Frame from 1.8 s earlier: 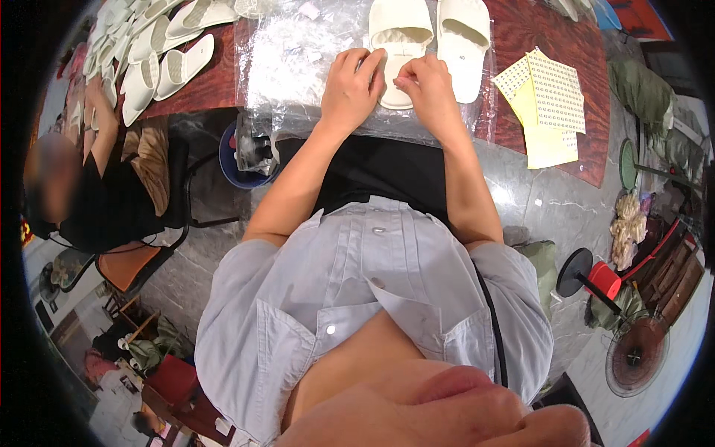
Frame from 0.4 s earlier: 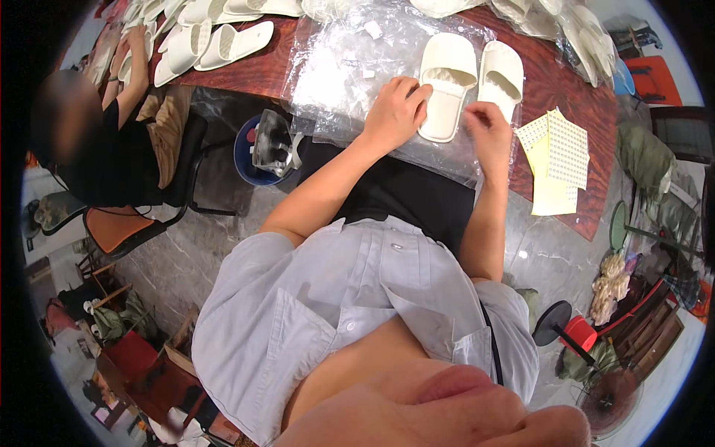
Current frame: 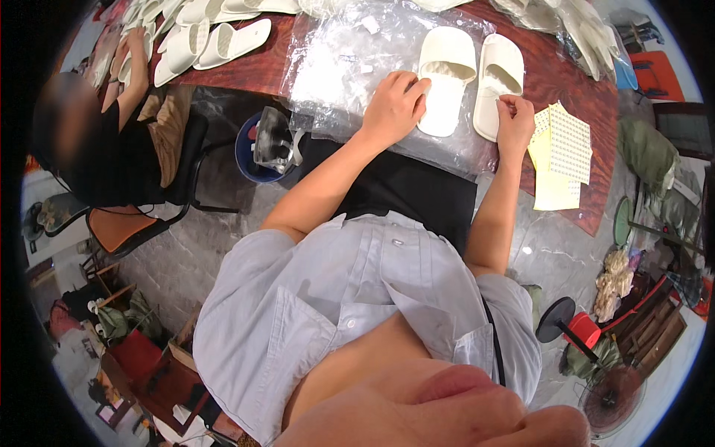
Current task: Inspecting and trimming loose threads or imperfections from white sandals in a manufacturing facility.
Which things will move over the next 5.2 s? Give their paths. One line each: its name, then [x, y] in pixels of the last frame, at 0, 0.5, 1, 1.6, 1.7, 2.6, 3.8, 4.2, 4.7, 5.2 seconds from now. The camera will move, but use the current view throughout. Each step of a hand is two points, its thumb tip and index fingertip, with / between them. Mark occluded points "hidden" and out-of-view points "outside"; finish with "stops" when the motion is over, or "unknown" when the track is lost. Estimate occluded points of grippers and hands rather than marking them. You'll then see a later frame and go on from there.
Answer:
white slide sandal: [445, 82] [443, 80] [445, 78] [444, 81] [444, 81] [445, 80] [432, 36] [434, 42] [446, 69] [446, 69]
left hand: [422, 99]/[429, 84] [422, 97]/[428, 83] [425, 98]/[430, 84] [422, 98]/[429, 84] [422, 98]/[429, 84] [437, 139]/[444, 100] [401, 73]/[400, 64] [413, 81]/[406, 67] [419, 92]/[421, 85] [419, 97]/[423, 91]
right hand: [501, 103]/[504, 100] [458, 106]/[459, 107] [452, 111]/[452, 102] [475, 118]/[478, 109] [466, 118]/[471, 108] [472, 118]/[469, 109] [444, 65]/[441, 62] [441, 60]/[442, 60] [445, 98]/[451, 97] [439, 103]/[451, 98]

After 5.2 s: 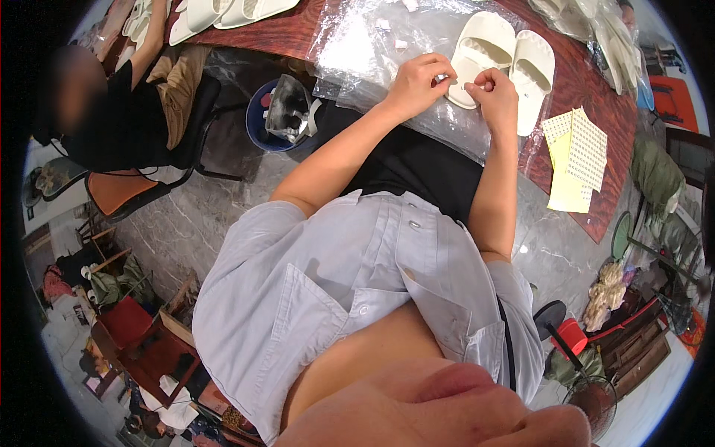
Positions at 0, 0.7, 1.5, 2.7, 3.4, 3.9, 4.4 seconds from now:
white slide sandal: [480, 57] [480, 58] [496, 69] outside hidden hidden hidden
white slide sandal: [530, 82] [532, 73] [543, 69] outside hidden hidden hidden
clear plastic bag: [425, 61] [425, 61] [425, 61] [425, 61] [448, 64] [443, 64] [449, 69]
left hand: [449, 81]/[454, 76] [449, 92]/[463, 90] [454, 112]/[464, 86] [487, 139]/[499, 113] [483, 131]/[499, 108] [483, 129]/[496, 102] outside
right hand: [467, 90]/[479, 87] [504, 84]/[509, 76] [512, 73]/[519, 73] outside [535, 92]/[513, 65] [492, 79]/[491, 45] [474, 77]/[489, 51]

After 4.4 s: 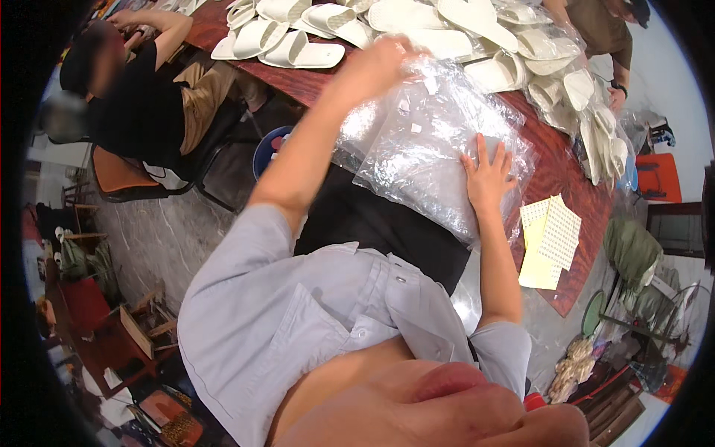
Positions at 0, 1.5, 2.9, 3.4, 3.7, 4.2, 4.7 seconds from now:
white slide sandal: hidden hidden [478, 163] [478, 163] [478, 163] [478, 163] [469, 149]
left hand: [416, 78]/[427, 58] outside [405, 104]/[405, 98] [392, 109]/[392, 67] [403, 90]/[416, 58] [423, 114]/[427, 95] [424, 115]/[432, 96]
right hand: [463, 161]/[480, 138] [455, 160]/[474, 139] [514, 177]/[519, 162] [523, 148]/[527, 138] [529, 165]/[533, 154] [506, 202]/[499, 195] [480, 177]/[471, 156]

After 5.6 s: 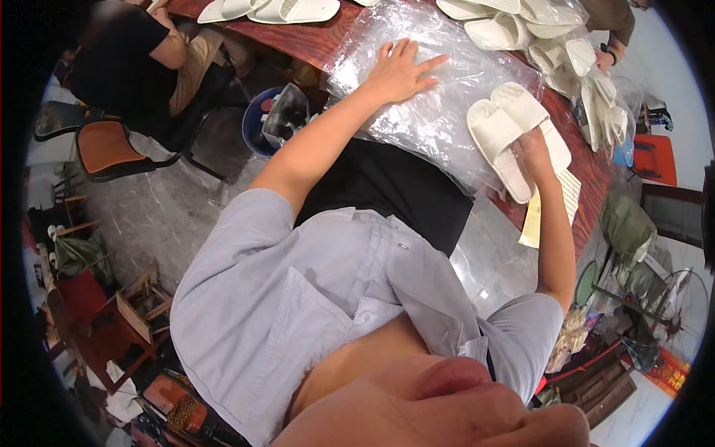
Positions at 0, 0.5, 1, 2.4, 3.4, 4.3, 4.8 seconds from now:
white slide sandal: [498, 149] [508, 155] [564, 151] [485, 109] stops
white slide sandal: [532, 123] [537, 141] [599, 154] [508, 132] [524, 135] stops
left hand: [435, 82]/[449, 59] [466, 106]/[483, 93] [481, 129]/[493, 108] [408, 39]/[413, 23] [476, 125]/[476, 123] [429, 120]/[439, 113] [414, 114]/[421, 103]
right hand: [513, 142]/[510, 136] [520, 150]/[520, 147] [583, 155]/[585, 147] [500, 121]/[497, 107] [486, 115]/[484, 102] [501, 121]/[496, 114] [432, 138]/[432, 130]

